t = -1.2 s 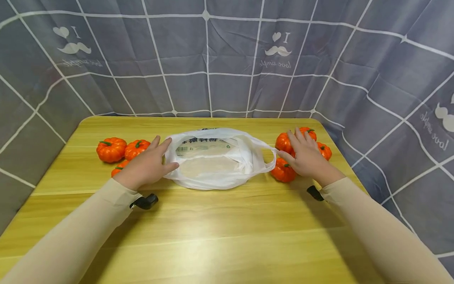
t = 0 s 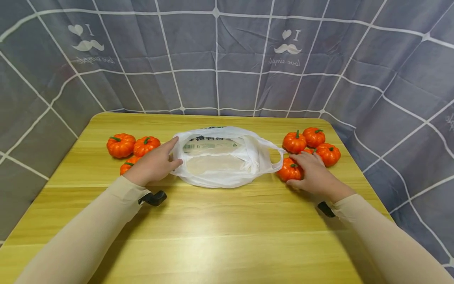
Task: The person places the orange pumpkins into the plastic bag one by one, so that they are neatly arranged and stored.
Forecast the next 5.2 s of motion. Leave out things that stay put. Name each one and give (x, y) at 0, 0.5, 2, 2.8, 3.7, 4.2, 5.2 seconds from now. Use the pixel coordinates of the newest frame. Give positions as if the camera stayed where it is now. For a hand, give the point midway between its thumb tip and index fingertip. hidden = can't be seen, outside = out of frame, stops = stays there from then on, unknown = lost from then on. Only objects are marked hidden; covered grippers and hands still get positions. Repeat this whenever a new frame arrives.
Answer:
small orange pumpkin: (290, 169) (303, 148) (203, 147) (198, 151) stops
right hand: (286, 168) (299, 147) (200, 147) (195, 151) (199, 149) (222, 136) (310, 148)

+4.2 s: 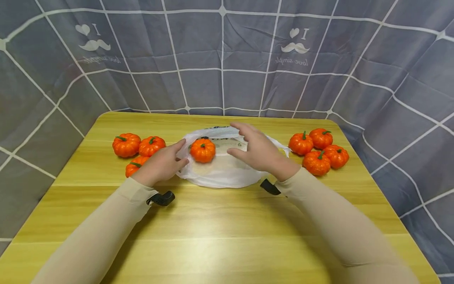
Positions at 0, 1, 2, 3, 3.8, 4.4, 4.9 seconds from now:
small orange pumpkin: (316, 163) (316, 163) (317, 161) (316, 155) (276, 137) (240, 143) (231, 147)
right hand: (227, 137) (317, 150) (315, 159) (315, 156) (276, 140) (239, 144) (230, 147)

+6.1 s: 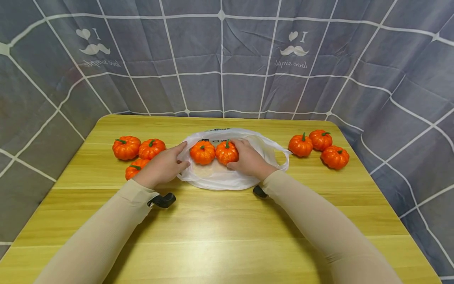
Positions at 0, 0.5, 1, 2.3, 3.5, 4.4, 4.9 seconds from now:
right hand: (226, 152) (226, 151) (226, 151) (297, 130) (296, 141) (295, 143) (297, 136)

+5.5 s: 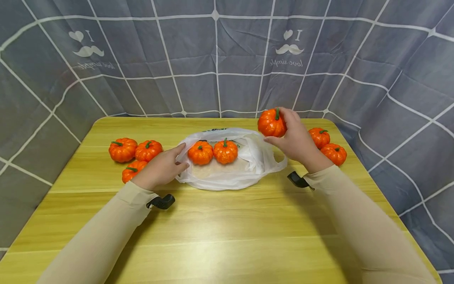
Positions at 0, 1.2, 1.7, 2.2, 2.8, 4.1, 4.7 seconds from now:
small orange pumpkin: (272, 124) (250, 152) (249, 154) (249, 154) (249, 153) hidden hidden
right hand: (268, 124) (246, 153) stops

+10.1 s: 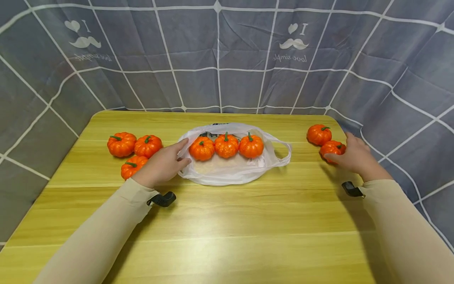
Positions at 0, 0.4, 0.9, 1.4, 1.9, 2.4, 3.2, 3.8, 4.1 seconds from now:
small orange pumpkin: (332, 151) (332, 152) (331, 151) (329, 143) (294, 132) (258, 140) (249, 151) (240, 157) (238, 158)
right hand: (335, 142) (332, 152) (332, 152) (328, 144) (292, 132) (255, 141) (244, 151) (236, 156) (234, 158)

